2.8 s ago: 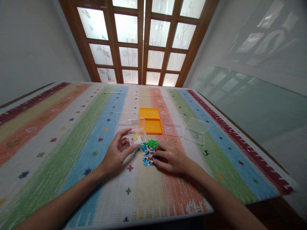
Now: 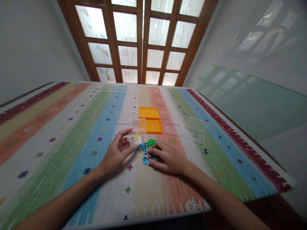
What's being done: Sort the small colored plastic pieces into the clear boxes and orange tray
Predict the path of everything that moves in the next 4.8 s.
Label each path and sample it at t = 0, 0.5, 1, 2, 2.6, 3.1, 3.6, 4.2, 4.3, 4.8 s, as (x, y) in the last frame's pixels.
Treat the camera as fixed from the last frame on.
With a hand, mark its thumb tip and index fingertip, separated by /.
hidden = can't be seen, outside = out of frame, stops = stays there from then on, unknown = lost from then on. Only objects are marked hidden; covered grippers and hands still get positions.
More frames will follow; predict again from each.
small clear hinged box with yellow and white pieces: (138, 136) (137, 136) (141, 140) (132, 131) hidden (99, 116) (102, 124) (101, 129) stops
left hand: (137, 145)/(132, 131) (137, 146)/(132, 131) (138, 152)/(134, 136) (132, 140)/(123, 127) (121, 131)/(107, 121) (101, 123)/(86, 118) (103, 130)/(89, 123) (102, 134)/(95, 126) (101, 135)/(95, 123) (101, 138)/(96, 124)
right hand: (149, 162)/(149, 155) (150, 160)/(148, 152) (156, 151)/(154, 146) (166, 146)/(163, 149) stops

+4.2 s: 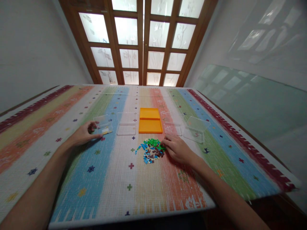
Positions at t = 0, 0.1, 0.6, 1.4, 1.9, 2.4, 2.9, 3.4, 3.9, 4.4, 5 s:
larger clear hinged box: (127, 124) (127, 124) (127, 124) (127, 124) (127, 124) (138, 129) (150, 132) (148, 134) (138, 129) (136, 127) (136, 127)
left hand: (104, 134)/(98, 126) (104, 135)/(98, 124) (104, 138)/(99, 124) (122, 135)/(123, 131) (122, 134)/(123, 134) (131, 140)/(135, 141) (140, 147)/(138, 134) (143, 152)/(133, 125) (138, 146)/(127, 121) (135, 144)/(124, 120) (136, 144)/(125, 121)
right hand: (165, 145)/(162, 148) (165, 145)/(162, 148) (165, 145)/(162, 148) (165, 145)/(162, 148) (165, 145)/(162, 148) (157, 146)/(161, 125) (155, 150)/(163, 124) (157, 152)/(162, 127) (163, 151)/(161, 149) (162, 157)/(156, 156) (161, 153)/(160, 154)

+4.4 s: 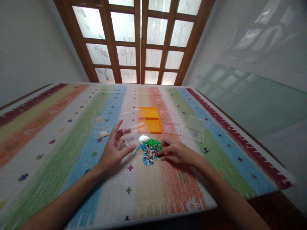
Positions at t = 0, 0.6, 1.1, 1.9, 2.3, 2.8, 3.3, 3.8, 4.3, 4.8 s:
larger clear hinged box: (134, 128) (134, 128) (135, 128) (138, 130) (143, 135) (147, 137) stops
left hand: (134, 146)/(122, 120) (135, 146)/(123, 121) (136, 146)/(124, 122) (137, 147)/(127, 123) (139, 152)/(131, 126) (140, 155)/(134, 129) (140, 155)/(134, 129) (141, 154)/(133, 128) (141, 155)/(134, 129) (142, 157)/(136, 129)
right hand: (161, 158)/(156, 157) (161, 154)/(160, 154) (159, 161)/(159, 162) (160, 149)/(158, 152) (152, 142)/(151, 143) (153, 141)/(151, 142) (154, 143)/(152, 143) stops

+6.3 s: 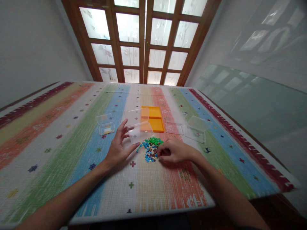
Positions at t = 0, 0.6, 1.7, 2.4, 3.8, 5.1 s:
left hand: (139, 143)/(127, 120) (140, 144)/(130, 121) (139, 144)/(130, 121) (140, 145)/(131, 122) (140, 146)/(132, 123) (140, 146)/(133, 124)
right hand: (162, 159)/(159, 160) (161, 155)/(160, 158) (160, 155)/(159, 159) (159, 152)/(160, 156) (160, 153)/(157, 155) (161, 155)/(159, 157)

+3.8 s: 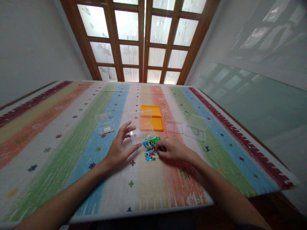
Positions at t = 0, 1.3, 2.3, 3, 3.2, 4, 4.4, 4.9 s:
larger clear hinged box: (142, 128) (143, 129) (142, 129) (142, 130) (143, 130) (152, 138) (150, 137) (142, 130)
left hand: (139, 145)/(131, 122) (139, 145)/(133, 123) (140, 144)/(132, 123) (140, 144)/(133, 124) (140, 145)/(134, 124) (147, 156)/(145, 132) (145, 154)/(143, 131) (141, 144)/(133, 124)
right hand: (160, 152)/(157, 154) (161, 154)/(159, 156) (162, 156)/(160, 157) (158, 160)/(157, 161) (158, 159)/(157, 160) (154, 146)/(151, 147) (156, 142)/(152, 142) (159, 158)/(156, 161)

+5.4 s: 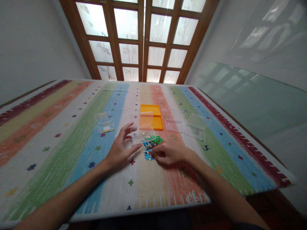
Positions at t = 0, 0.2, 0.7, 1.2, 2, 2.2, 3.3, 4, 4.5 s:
larger clear hinged box: (142, 130) (144, 130) (144, 131) (151, 138) (150, 136) (150, 136) (143, 131) (148, 135) (142, 131)
left hand: (140, 144)/(134, 123) (141, 145)/(135, 124) (141, 145)/(135, 124) (147, 155)/(145, 132) (145, 153)/(142, 130) (145, 152)/(142, 130) (141, 144)/(135, 125) (144, 151)/(142, 130) (141, 144)/(134, 125)
right hand: (159, 157)/(155, 161) (157, 156)/(156, 161) (153, 156)/(152, 157) (152, 146)/(150, 146) (156, 144)/(152, 146) (159, 146)/(153, 147) (151, 161)/(151, 162) (152, 145)/(149, 146) (154, 147)/(151, 148)

